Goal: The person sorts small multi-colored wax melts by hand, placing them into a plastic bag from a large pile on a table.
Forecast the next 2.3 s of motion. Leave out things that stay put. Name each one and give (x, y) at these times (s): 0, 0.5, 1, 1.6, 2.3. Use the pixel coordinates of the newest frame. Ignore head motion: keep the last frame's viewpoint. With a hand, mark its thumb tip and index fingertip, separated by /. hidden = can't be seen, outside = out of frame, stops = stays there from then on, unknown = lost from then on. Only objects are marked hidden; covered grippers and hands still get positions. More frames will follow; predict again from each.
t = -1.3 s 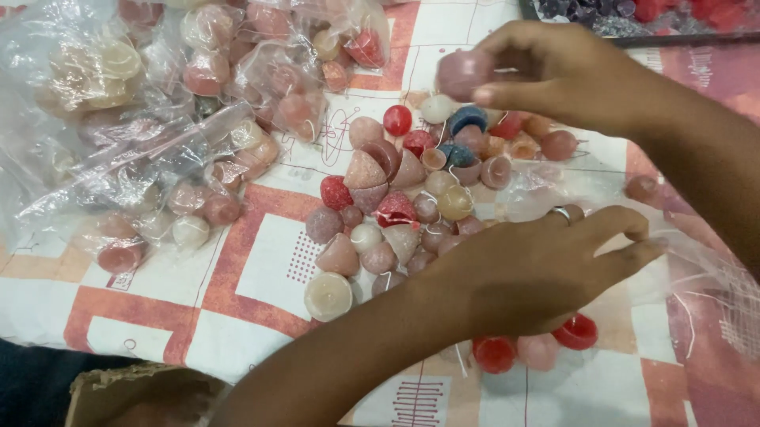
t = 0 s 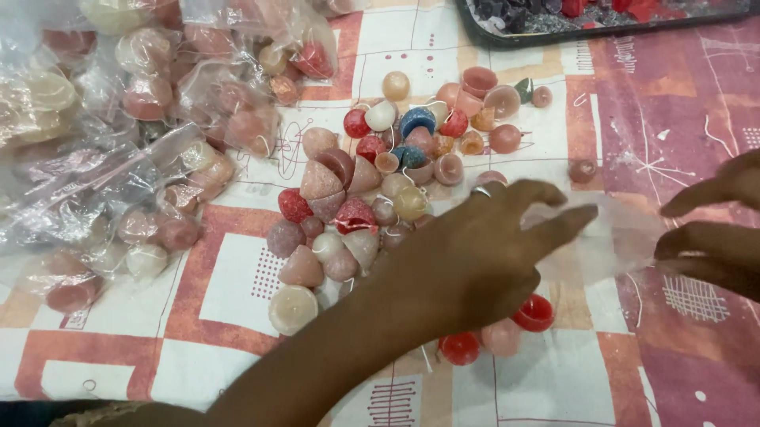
clear plastic bag: (588, 243) (579, 261) (565, 265) (551, 231) (572, 254)
pale pink cup-shaped wax melt: (502, 101) (499, 100) (515, 116) hidden hidden
left hand: (525, 254)/(589, 210) (544, 258)/(581, 223) (518, 273)/(568, 211) (533, 257)/(565, 184) (552, 306)/(598, 290)
right hand: (696, 232)/(689, 212) (513, 117)/(511, 90) (515, 145)/(518, 101) (587, 266)/(556, 212) (349, 153)/(327, 129)

